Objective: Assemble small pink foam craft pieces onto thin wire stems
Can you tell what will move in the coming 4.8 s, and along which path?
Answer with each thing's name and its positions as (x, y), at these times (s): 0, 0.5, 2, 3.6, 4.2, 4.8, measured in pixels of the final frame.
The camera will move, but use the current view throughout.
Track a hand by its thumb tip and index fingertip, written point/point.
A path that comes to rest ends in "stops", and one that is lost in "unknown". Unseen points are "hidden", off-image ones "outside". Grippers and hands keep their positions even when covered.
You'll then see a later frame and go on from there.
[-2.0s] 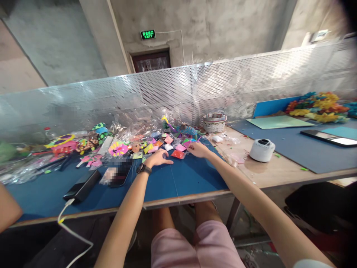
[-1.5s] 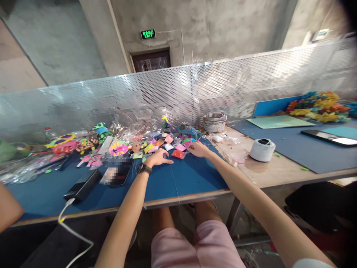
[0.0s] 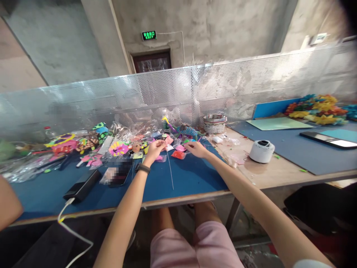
thin white wire stem: (170, 167) (172, 170) (171, 162) (172, 160) (175, 163) (174, 165)
small pink foam piece: (186, 145) (185, 146) (186, 144) (193, 137) (180, 147) (178, 147)
left hand: (167, 143)/(166, 144) (172, 152)/(172, 150) (172, 150)/(172, 147) (171, 147)/(171, 145) (177, 152)/(178, 149) (176, 153)/(176, 150)
right hand: (185, 146)/(185, 150) (183, 145)/(182, 151) (186, 139)/(187, 149) (196, 133)/(191, 138) (180, 150)/(177, 140) (179, 149)/(177, 142)

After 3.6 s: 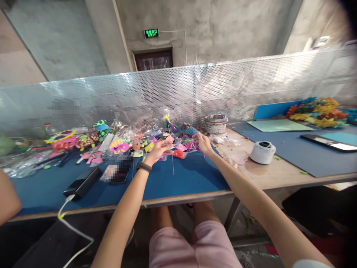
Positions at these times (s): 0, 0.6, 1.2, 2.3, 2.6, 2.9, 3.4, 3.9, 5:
thin white wire stem: (173, 159) (176, 162) (175, 164) (173, 165) (174, 167) (176, 167) (176, 167) (176, 165) (174, 163)
small pink foam piece: (195, 136) (181, 146) (180, 146) (179, 148) stops
left hand: (172, 146)/(172, 144) (178, 151)/(179, 148) (177, 152)/(178, 149) (177, 153)/(178, 152) (177, 155)/(179, 154) (178, 154)/(178, 153) (178, 153)/(176, 152) (178, 152)/(175, 151) (177, 151)/(177, 146)
right hand: (197, 133)/(192, 138) (181, 149)/(178, 139) (181, 148)/(178, 141) (180, 152)/(175, 147) (180, 151)/(176, 147) (180, 151)/(175, 146) (180, 151)/(176, 147) (179, 148)/(178, 146) (180, 150)/(178, 150)

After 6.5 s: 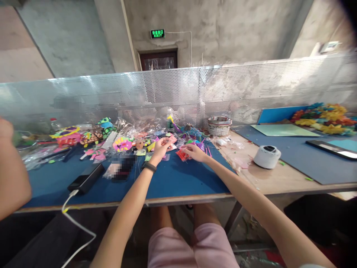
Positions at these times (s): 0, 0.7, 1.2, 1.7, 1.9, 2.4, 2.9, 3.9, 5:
thin white wire stem: (175, 147) (176, 144) (177, 145) (176, 145) (176, 146) (176, 147) (179, 156) (176, 147) (176, 164)
left hand: (173, 141)/(170, 140) (171, 138)/(169, 138) (174, 140)/(172, 139) (175, 140)/(172, 140) (174, 140)/(172, 140) (174, 140)/(172, 141) (173, 140)/(171, 140) (172, 139)/(171, 139) (175, 144)/(174, 147)
right hand: (181, 150)/(180, 149) (185, 146)/(182, 145) (184, 145)/(183, 141) (183, 147)/(181, 145) (183, 147)/(181, 145) (182, 148)/(180, 143) (181, 150)/(178, 144) (184, 149)/(179, 143) (183, 150)/(180, 148)

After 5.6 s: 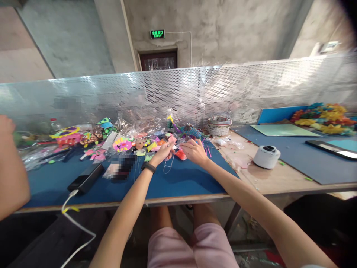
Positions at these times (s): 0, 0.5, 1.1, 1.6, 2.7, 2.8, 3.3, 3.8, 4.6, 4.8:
thin white wire stem: (169, 164) (166, 159) (170, 164) (177, 165) (182, 163) (182, 163) (187, 163) (186, 165) (181, 163) (181, 163)
left hand: (175, 142)/(177, 145) (170, 141)/(169, 141) (172, 148)/(176, 144) (171, 153)/(178, 146) (175, 144)/(180, 139) (176, 144)/(181, 140) (182, 149)/(183, 144) (178, 151)/(181, 146) (176, 145)/(180, 149) (179, 147)/(181, 149)
right hand: (183, 149)/(180, 147) (183, 149)/(180, 148) (186, 147)/(181, 146) (186, 145)/(183, 144) (182, 144)/(181, 150) (181, 144)/(179, 150) (184, 143)/(183, 145) (182, 150)/(181, 150) (179, 157)/(176, 157) (179, 157)/(177, 158)

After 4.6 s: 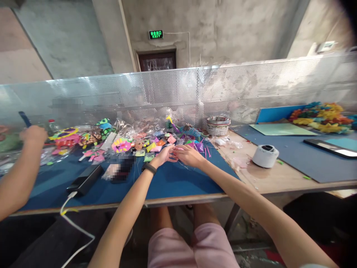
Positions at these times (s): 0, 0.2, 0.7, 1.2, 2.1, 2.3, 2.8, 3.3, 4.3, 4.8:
thin white wire stem: (181, 163) (181, 163) (178, 158) (174, 160) (168, 161) (170, 164) (168, 164) (170, 158) (175, 156) (176, 160)
left hand: (175, 146)/(179, 150) (178, 147)/(180, 150) (179, 149)/(179, 151) (178, 149)/(180, 147) (178, 151)/(177, 147) (177, 151)/(178, 148) (177, 153)/(177, 149) (177, 150)/(177, 147) (176, 145)/(177, 147) (179, 151)/(178, 148)

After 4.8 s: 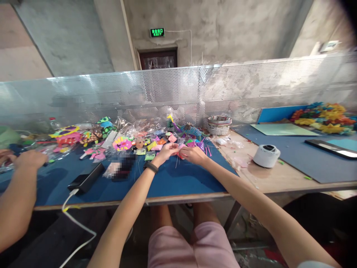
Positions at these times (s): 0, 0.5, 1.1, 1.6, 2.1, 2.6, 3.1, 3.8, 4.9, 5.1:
left hand: (180, 150)/(179, 147) (179, 147)/(178, 144) (179, 148)/(178, 145) (180, 148)/(179, 153) (180, 146)/(178, 153) (183, 153)/(182, 153) stops
right hand: (181, 155)/(181, 155) (181, 154)/(179, 155) (182, 154)/(180, 154) (185, 153)/(182, 152) (184, 154)/(184, 154) (185, 153)/(182, 152) (186, 151)/(184, 151) (188, 146)/(183, 144) stops

